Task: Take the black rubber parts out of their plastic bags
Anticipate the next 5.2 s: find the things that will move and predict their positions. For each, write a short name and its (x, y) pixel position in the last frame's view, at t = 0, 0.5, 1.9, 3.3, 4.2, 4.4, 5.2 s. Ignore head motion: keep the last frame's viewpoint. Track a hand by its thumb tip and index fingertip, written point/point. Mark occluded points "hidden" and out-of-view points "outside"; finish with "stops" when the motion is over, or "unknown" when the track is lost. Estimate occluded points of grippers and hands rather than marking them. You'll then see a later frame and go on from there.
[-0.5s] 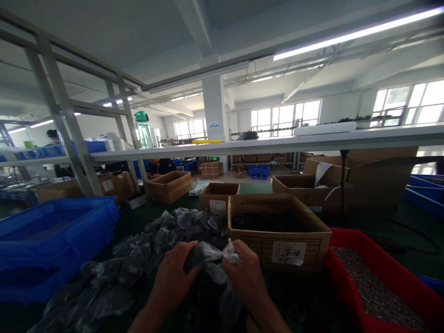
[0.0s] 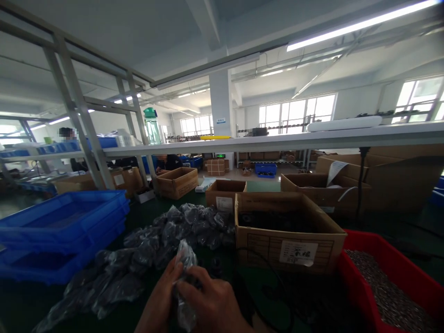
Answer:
bunch of empty clear plastic bags: (187, 314) (186, 315) (204, 280) (207, 298) (230, 270) (228, 273) (209, 278)
bagged black rubber part: (183, 266) (175, 300) hidden hidden hidden hidden hidden
bagged black rubber part: hidden hidden (182, 263) (187, 285) hidden hidden hidden
left hand: (180, 262)/(186, 257) (154, 287)/(163, 291) (182, 270)/(189, 247) (190, 260)/(186, 273) (191, 228)/(189, 223) unknown
right hand: (187, 303)/(178, 283) (185, 285)/(183, 288) (199, 260)/(199, 266) (202, 282)/(197, 261) (234, 259)/(225, 242) (231, 259)/(225, 256) (214, 267)/(210, 266)

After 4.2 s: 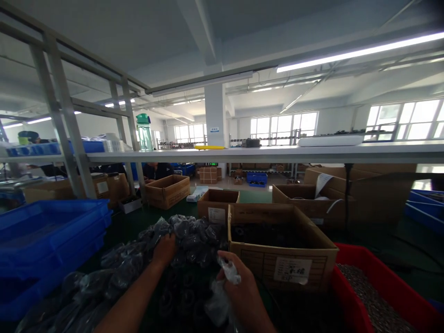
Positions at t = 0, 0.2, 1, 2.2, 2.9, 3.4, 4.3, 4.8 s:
bunch of empty clear plastic bags: (222, 296) (220, 299) (198, 307) (210, 270) (192, 314) (189, 324) (191, 325) (201, 332)
right hand: (226, 282)/(217, 262) (224, 282)/(217, 279) (205, 292)/(200, 292) (212, 236)/(212, 240) (186, 289)/(187, 289) (183, 297)/(186, 280) (189, 288)/(196, 292) (200, 298)/(200, 301)

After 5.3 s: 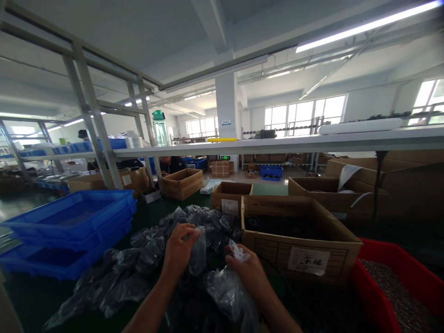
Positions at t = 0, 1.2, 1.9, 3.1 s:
right hand: (226, 255)/(225, 248) (237, 264)/(237, 263) (225, 250)/(225, 256) (232, 260)/(234, 267)

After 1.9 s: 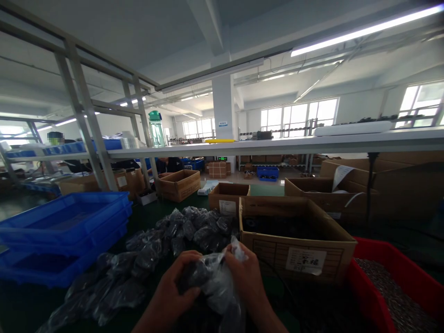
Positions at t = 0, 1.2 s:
bunch of empty clear plastic bags: (226, 290) (231, 300)
left hand: (194, 285)/(199, 258) (204, 245)/(199, 252)
right hand: (225, 254)/(225, 260) (232, 263)/(234, 270)

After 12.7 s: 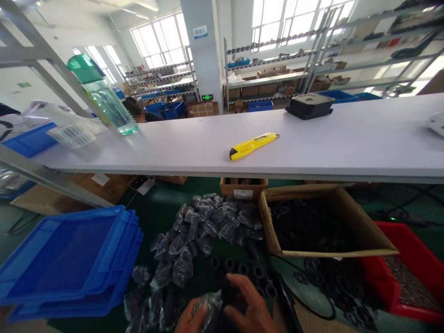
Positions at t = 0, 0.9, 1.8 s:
left hand: (204, 302)/(209, 303) (198, 250)/(210, 242) (204, 268)/(204, 261)
right hand: (229, 302)/(228, 277) (219, 272)/(213, 270) (224, 295)/(222, 297)

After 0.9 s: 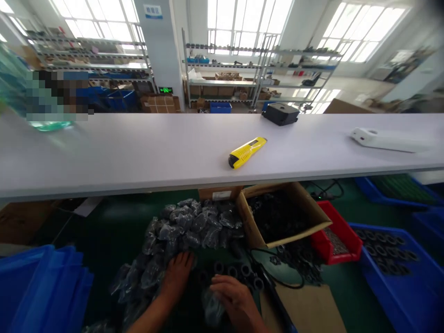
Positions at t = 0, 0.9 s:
left hand: (181, 270)/(194, 256) (202, 298)/(198, 286)
right hand: (216, 293)/(208, 292) (229, 318)/(226, 322)

